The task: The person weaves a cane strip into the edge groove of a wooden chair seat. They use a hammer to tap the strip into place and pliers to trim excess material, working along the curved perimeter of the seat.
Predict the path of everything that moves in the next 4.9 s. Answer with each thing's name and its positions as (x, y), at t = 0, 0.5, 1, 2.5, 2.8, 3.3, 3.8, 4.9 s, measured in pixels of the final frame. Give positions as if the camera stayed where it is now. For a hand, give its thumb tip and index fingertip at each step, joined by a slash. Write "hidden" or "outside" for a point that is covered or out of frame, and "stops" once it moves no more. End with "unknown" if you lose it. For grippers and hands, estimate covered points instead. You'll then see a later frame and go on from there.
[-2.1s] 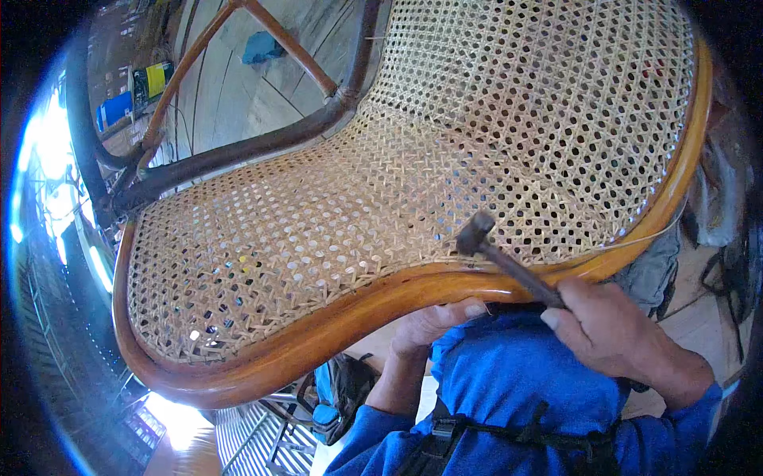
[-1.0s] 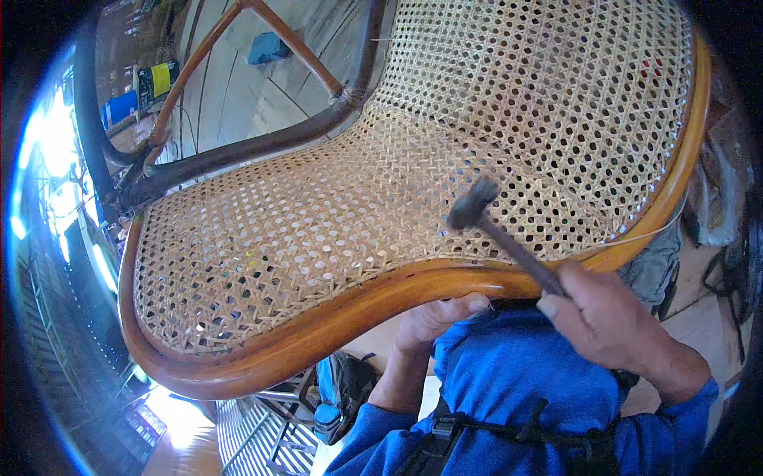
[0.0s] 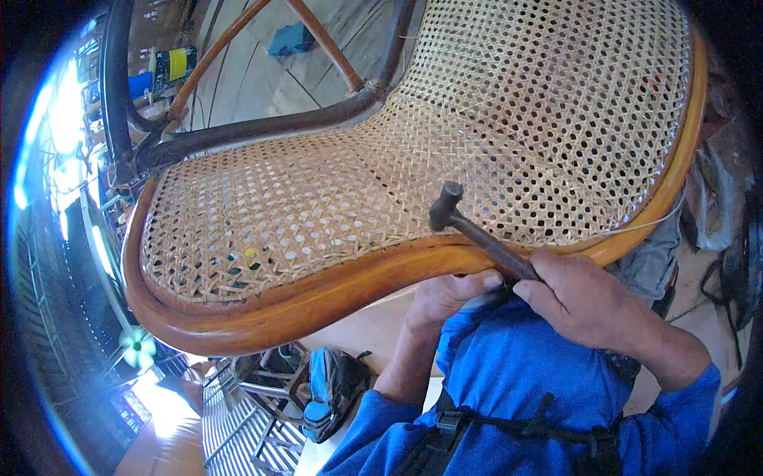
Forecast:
small metal hammer with black wrapped grip: (503, 255) (520, 220) (554, 313) (538, 286) stops
cutting pliers with black strap: hidden hidden hidden (712, 292) (594, 261) (505, 215) (469, 217) (675, 259)
left hand: (497, 278)/(493, 255) (502, 277)/(498, 255) (440, 392)/(458, 377) (378, 231)/(367, 223) (414, 202)/(398, 198) (414, 199)/(397, 195) (412, 201)/(400, 196) (406, 210)/(388, 207)
right hand: (523, 290)/(542, 283) (537, 273)/(558, 271) (570, 332)/(574, 309) (688, 286)/(706, 264) (618, 266)/(618, 248) (544, 224)/(540, 211) (512, 232)/(512, 217) (685, 217)/(684, 207)

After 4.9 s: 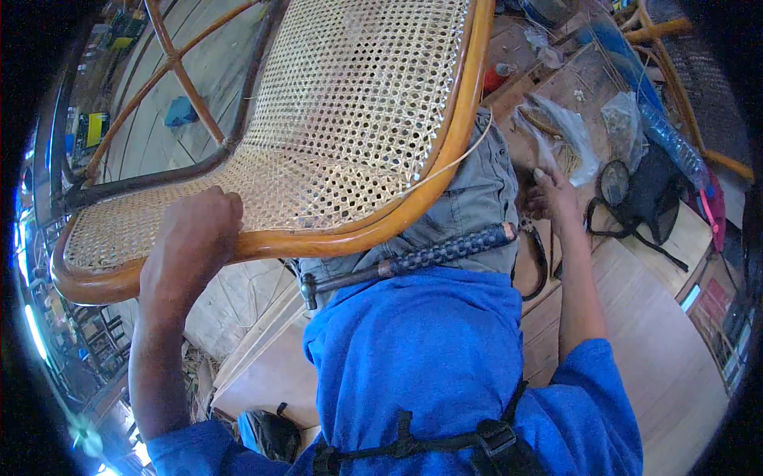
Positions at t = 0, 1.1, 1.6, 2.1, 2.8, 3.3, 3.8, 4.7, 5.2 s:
cutting pliers with black strap: (532, 208) (511, 240) stops
knife with black wrapped handle: hidden (579, 210) (310, 224) (281, 232) (278, 232) (273, 233) (268, 234) (515, 161) hidden
left hand: (229, 221)/(220, 224) (222, 232)/(212, 237) (234, 223)/(223, 227) (233, 230)/(223, 230) (238, 232)/(229, 232) (236, 227)/(226, 232) (235, 225)/(224, 230) (259, 175)/(255, 192) (358, 172)/(431, 167)
right hand: (537, 172)/(537, 167) (573, 223)/(594, 189) (324, 257)/(325, 229) (295, 255)/(298, 242) (297, 255)/(294, 243) (291, 256)/(291, 245) (286, 255)/(287, 240) (520, 179)/(510, 163) (539, 208)/(539, 195)

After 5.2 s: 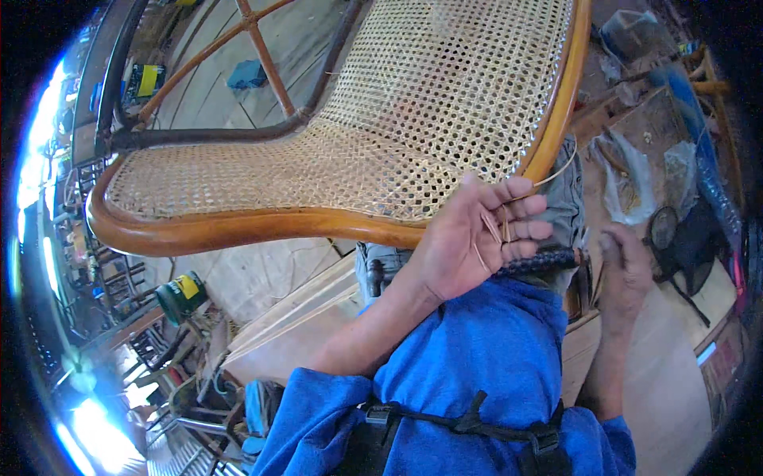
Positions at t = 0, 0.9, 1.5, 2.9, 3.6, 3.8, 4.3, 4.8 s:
long thin cane strip: (551, 178) (551, 178) (551, 178) (551, 178) (554, 169) (550, 164) (547, 147) (549, 136)
bunch of short cane pegs and nails: (491, 233) (473, 234) (473, 231) hidden hidden hidden hidden hidden
small thin nail: hidden (488, 222) (503, 206) (534, 253) (540, 232) (526, 217) (518, 174) (514, 173)
left hand: (463, 171)/(529, 183) (401, 167)/(500, 160) (415, 167)/(506, 171) (527, 261)/(533, 276) (519, 193)/(510, 179) (521, 186)/(515, 174) (515, 172)/(518, 164) (512, 163)/(514, 152)
right hand: (606, 241)/(608, 229) (500, 228)/(500, 204) (526, 214)/(520, 200) (540, 252)/(540, 247) (546, 235)/(546, 224) (538, 228)/(535, 216) (519, 190)/(509, 182) (518, 193)/(504, 187)

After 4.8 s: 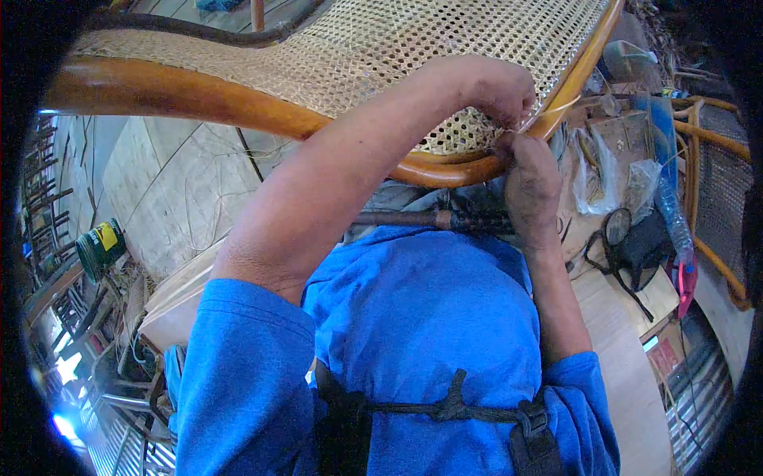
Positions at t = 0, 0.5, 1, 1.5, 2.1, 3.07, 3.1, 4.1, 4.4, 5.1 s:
small metal hammer with black wrapped grip: (438, 219) (438, 219) (438, 219) (438, 219) (438, 219) (438, 219) (438, 219) (490, 252) (546, 212) (541, 208)
long thin cane strip: (548, 112) (548, 108) (555, 107) (557, 113) (553, 128) hidden hidden (556, 133) stops
left hand: (508, 125)/(510, 116) (504, 125)/(505, 116) (516, 127)/(513, 119) (510, 135)/(501, 128) (526, 134)/(518, 128) (542, 140)/(547, 134) (542, 141)/(547, 135) (524, 140)/(533, 138) (527, 141)/(533, 133) (530, 145)/(536, 140)
right hand: (514, 153)/(503, 143) (518, 150)/(507, 140) (506, 151)/(493, 138) (485, 160)/(490, 149) (488, 160)/(492, 140) (510, 167)/(502, 148) (511, 168)/(503, 149) (504, 274)/(513, 253) (551, 256)/(559, 251) (547, 241)/(557, 253)

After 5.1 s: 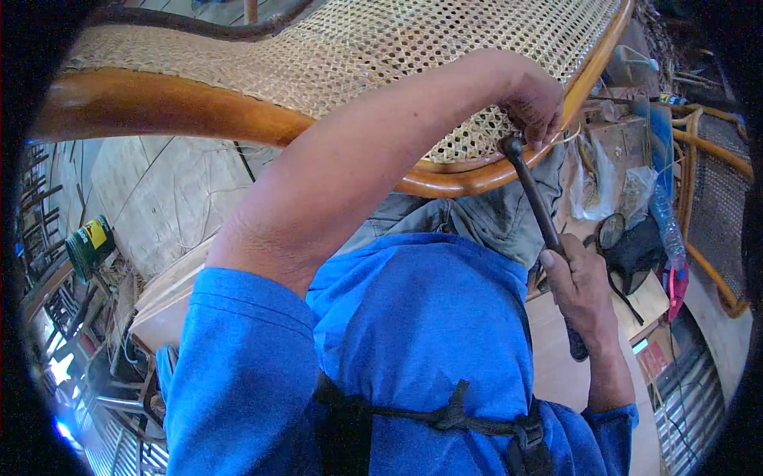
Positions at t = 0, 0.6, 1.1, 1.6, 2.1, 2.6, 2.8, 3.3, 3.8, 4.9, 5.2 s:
small metal hammer with black wrapped grip: (544, 220) (545, 218) (543, 217) (549, 221) (452, 226) stops
cutting pliers with black strap: hidden hidden hidden hidden hidden hidden hidden (532, 260) (523, 254) (585, 249) (583, 242)
small thin nail: hidden hidden hidden hidden (518, 156) (529, 139) (542, 155) (579, 197) (582, 232) (587, 239) (586, 242)
left hand: (532, 152)/(537, 146) (533, 152)/(537, 144) (520, 132)/(513, 119) (464, 145)/(434, 96) (445, 41)/(544, 91) (441, 55)/(553, 109) (522, 93)/(554, 128) (577, 187)/(576, 188) (577, 229)/(570, 230) (589, 238)/(585, 230) (583, 245)/(580, 238)
right hand: (547, 253)/(556, 263) (539, 256)/(541, 263) (536, 243)/(535, 250) (530, 253)/(537, 238) (547, 191)/(552, 177) (536, 145)/(539, 128) (546, 154)/(548, 147) (553, 243)/(556, 238) (513, 248)/(517, 236) (587, 254)/(566, 244) (581, 252)/(562, 242)

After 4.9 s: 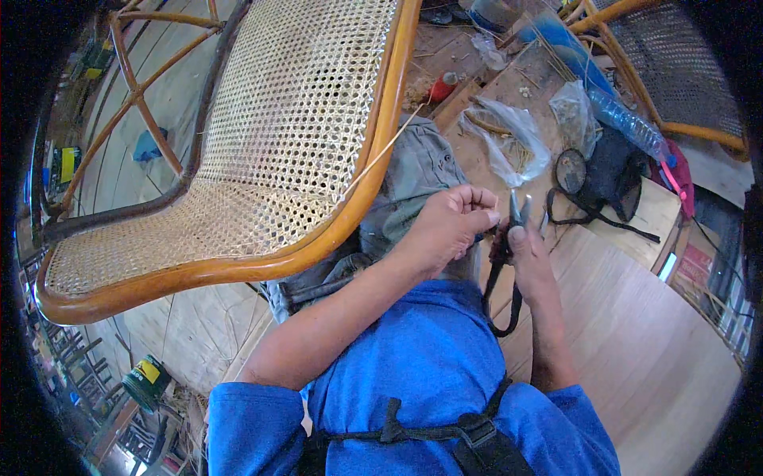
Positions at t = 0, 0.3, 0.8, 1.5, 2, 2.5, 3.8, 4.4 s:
long thin cane strip: (381, 152) (381, 152) (381, 152) (383, 141) (384, 134) (383, 124) (422, 127) (422, 127)
left hand: (498, 213)/(495, 206) (500, 222)/(497, 216) (490, 217)/(491, 214) (400, 145)/(389, 142) (379, 158)/(379, 149) (379, 154)/(378, 144) (407, 139)/(416, 132) (416, 131)/(415, 129)
right hand: (516, 225)/(501, 224) (496, 231)/(491, 227) (505, 227)/(499, 236) (451, 183)/(447, 176) (377, 190)/(369, 182) (367, 186)/(356, 185) (366, 195)/(357, 187) (369, 195)/(360, 190)

